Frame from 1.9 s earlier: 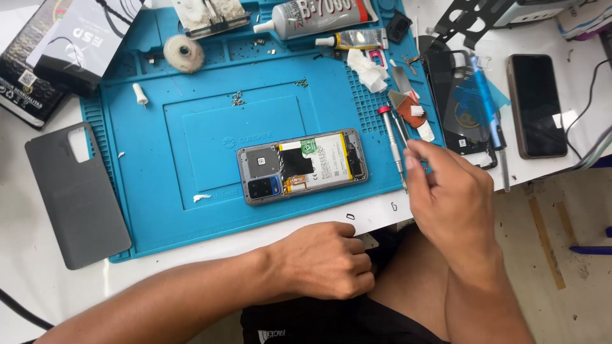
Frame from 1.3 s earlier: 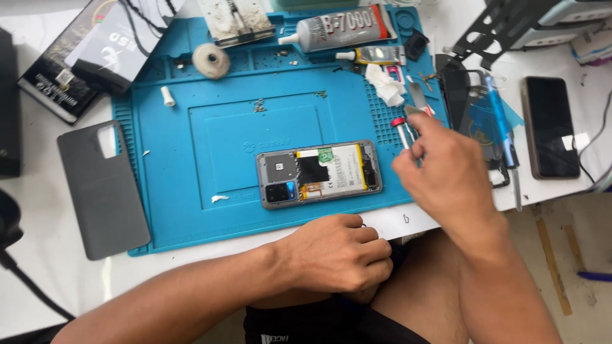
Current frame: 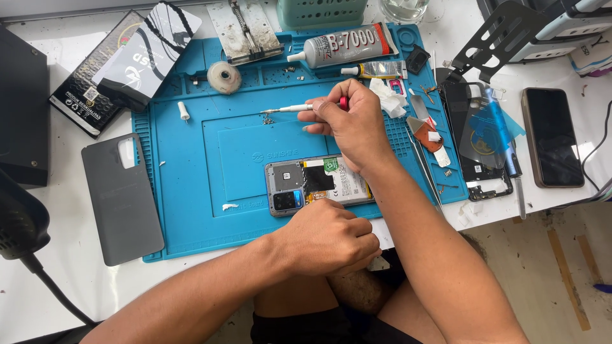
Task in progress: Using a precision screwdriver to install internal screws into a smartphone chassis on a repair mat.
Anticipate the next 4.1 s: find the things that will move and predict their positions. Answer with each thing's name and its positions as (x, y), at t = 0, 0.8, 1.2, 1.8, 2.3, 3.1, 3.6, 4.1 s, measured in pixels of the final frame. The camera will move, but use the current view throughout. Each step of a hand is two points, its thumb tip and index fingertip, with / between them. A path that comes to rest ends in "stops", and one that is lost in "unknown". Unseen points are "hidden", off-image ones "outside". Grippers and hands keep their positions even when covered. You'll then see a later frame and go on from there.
silver precision screwdriver with red cap: (306, 107) (313, 102) (315, 101) (381, 126) (388, 141) (394, 140) stops
tiny metal screws: (266, 113) (273, 110) (275, 108) (336, 133) (346, 147) stops
left hand: (373, 245)/(356, 248) (374, 240)/(358, 243) (375, 238)/(359, 242) (332, 153)/(338, 128) (335, 153)/(345, 148) (336, 157)/(338, 149) (335, 156)/(338, 157) (333, 151)/(338, 156)
right hand: (315, 103)/(325, 100) (325, 93)/(333, 93) (326, 90)/(334, 91) (397, 112)/(404, 111) (399, 129)/(403, 123) (409, 132)/(424, 112) (407, 135)/(422, 114) (413, 133)/(427, 113)

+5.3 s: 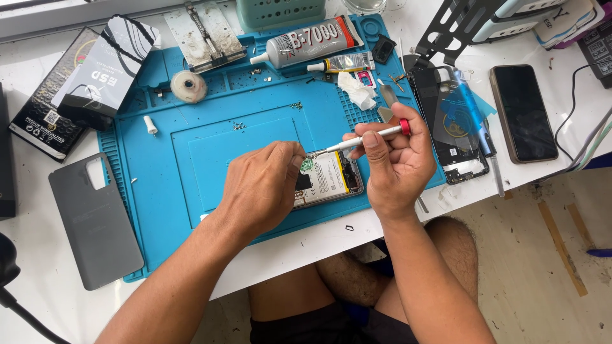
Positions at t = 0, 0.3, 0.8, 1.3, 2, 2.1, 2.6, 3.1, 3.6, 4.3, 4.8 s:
silver precision screwdriver with red cap: (360, 140) (359, 142) (364, 141) (365, 140) (391, 128) (386, 126) (379, 120) (372, 126) (364, 129) (351, 123) (354, 126)
tiny metal screws: (312, 155) (312, 156) (314, 154) (318, 154) (351, 148) (348, 147) (341, 145) (338, 150) hidden hidden hidden
left hand: (294, 155)/(301, 161) (292, 153)/(301, 161) (300, 154)/(306, 157) (301, 154)/(311, 154) (323, 212)/(308, 153) (324, 211)/(307, 153) (316, 215)/(302, 156) stops
right hand: (370, 136)/(394, 108) (370, 139)/(393, 110) (375, 139)/(403, 108) (364, 143)/(407, 104) (388, 130)/(433, 95) (380, 130)/(422, 93) (378, 122)/(416, 83) (369, 126)/(404, 89) (359, 132)/(386, 98) (334, 124)/(356, 84) (340, 132)/(354, 95)

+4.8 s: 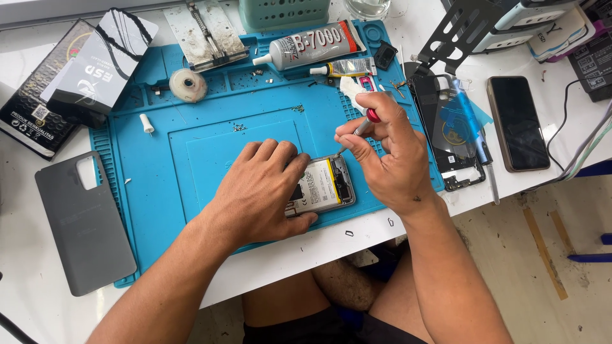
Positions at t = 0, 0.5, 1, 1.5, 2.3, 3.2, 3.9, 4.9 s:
silver precision screwdriver with red cap: (358, 132) (358, 135) (351, 132) (349, 130) (351, 126) (355, 132) (386, 127) (389, 140)
left hand: (315, 221)/(305, 161) (315, 219)/(305, 160) (316, 219)/(307, 158) (319, 218)/(307, 158) (319, 218)/(307, 158) (323, 210)/(307, 160) (332, 153)/(335, 148) (327, 153)/(332, 151)
right hand: (343, 137)/(358, 100) (347, 141)/(357, 108) (345, 138)/(347, 102) (348, 135)/(346, 97) (337, 125)/(349, 96) (346, 137)/(356, 103) (387, 125)/(428, 92) (393, 138)/(434, 106)

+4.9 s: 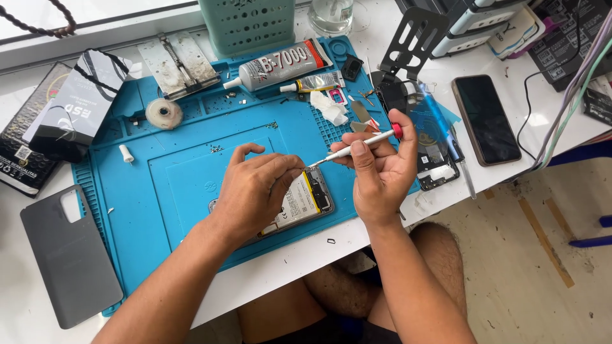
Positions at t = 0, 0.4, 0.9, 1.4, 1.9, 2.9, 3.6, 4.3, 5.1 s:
silver precision screwdriver with red cap: (356, 148) (353, 148) (354, 154) (351, 154) (347, 156) (331, 147) (337, 146) stops
left hand: (298, 167)/(303, 164) (299, 171)/(303, 171) (298, 172)/(300, 174) (304, 191)/(298, 161) (311, 200)/(292, 174) stops
right hand: (359, 146)/(395, 113) (355, 148)/(393, 113) (353, 154)/(394, 120) (348, 153)/(385, 124) (344, 156)/(376, 127) (320, 151)/(345, 113) (337, 148)/(355, 110) (322, 151)/(355, 109) (331, 151)/(352, 109)

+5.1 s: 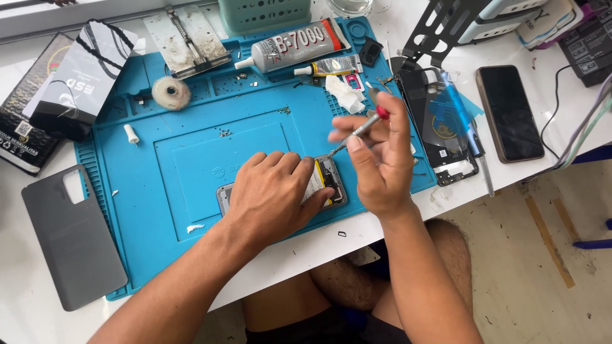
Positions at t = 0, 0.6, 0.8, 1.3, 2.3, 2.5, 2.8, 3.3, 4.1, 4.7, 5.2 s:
silver precision screwdriver with red cap: (358, 133) (357, 132) (356, 133) (355, 133) (369, 137) (369, 138) (369, 140) (369, 142) (382, 137) (380, 138) (378, 143)
left hand: (326, 190)/(308, 166) (331, 190)/(303, 173) (332, 190)/(302, 175) (331, 190)/(301, 178) (323, 168)/(319, 163) (323, 170)/(317, 166) (318, 170)/(318, 172) (308, 170)/(305, 173) (318, 166)/(319, 159) (321, 167)/(319, 164) (317, 168)/(316, 166)
right hand: (351, 140)/(377, 97) (358, 136)/(382, 98) (355, 136)/(378, 95) (343, 136)/(374, 100) (363, 144)/(398, 101) (360, 146)/(396, 101) (361, 148)/(392, 102) (364, 144)/(398, 101) (376, 141)/(421, 99) (373, 142)/(417, 103) (365, 151)/(408, 114)

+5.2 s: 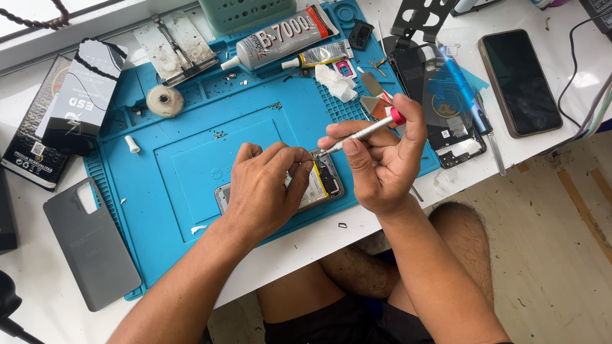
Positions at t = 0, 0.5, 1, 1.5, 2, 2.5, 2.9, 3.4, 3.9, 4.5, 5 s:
silver precision screwdriver with red cap: (361, 134) (365, 132) (356, 143) (348, 145) (341, 148) (337, 148) (333, 148) (333, 141) (329, 149) (339, 148) (329, 163)
left hand: (308, 163)/(308, 162) (313, 168)/(311, 158) (307, 164)/(303, 147) (307, 166)/(303, 149) (301, 164)/(302, 151) (298, 164)/(304, 152) (298, 164)/(303, 151) (300, 163)/(304, 154) (300, 164)/(303, 154) (301, 165)/(303, 153) (300, 163)/(301, 148)
right hand: (350, 142)/(389, 100) (356, 138)/(399, 95) (350, 147)/(374, 108) (345, 149)/(363, 113) (339, 160)/(352, 115) (326, 158)/(336, 121) (319, 155)/(327, 124) (322, 154)/(333, 116) (329, 149)/(330, 122) (352, 138)/(346, 110) (340, 162)/(329, 134)

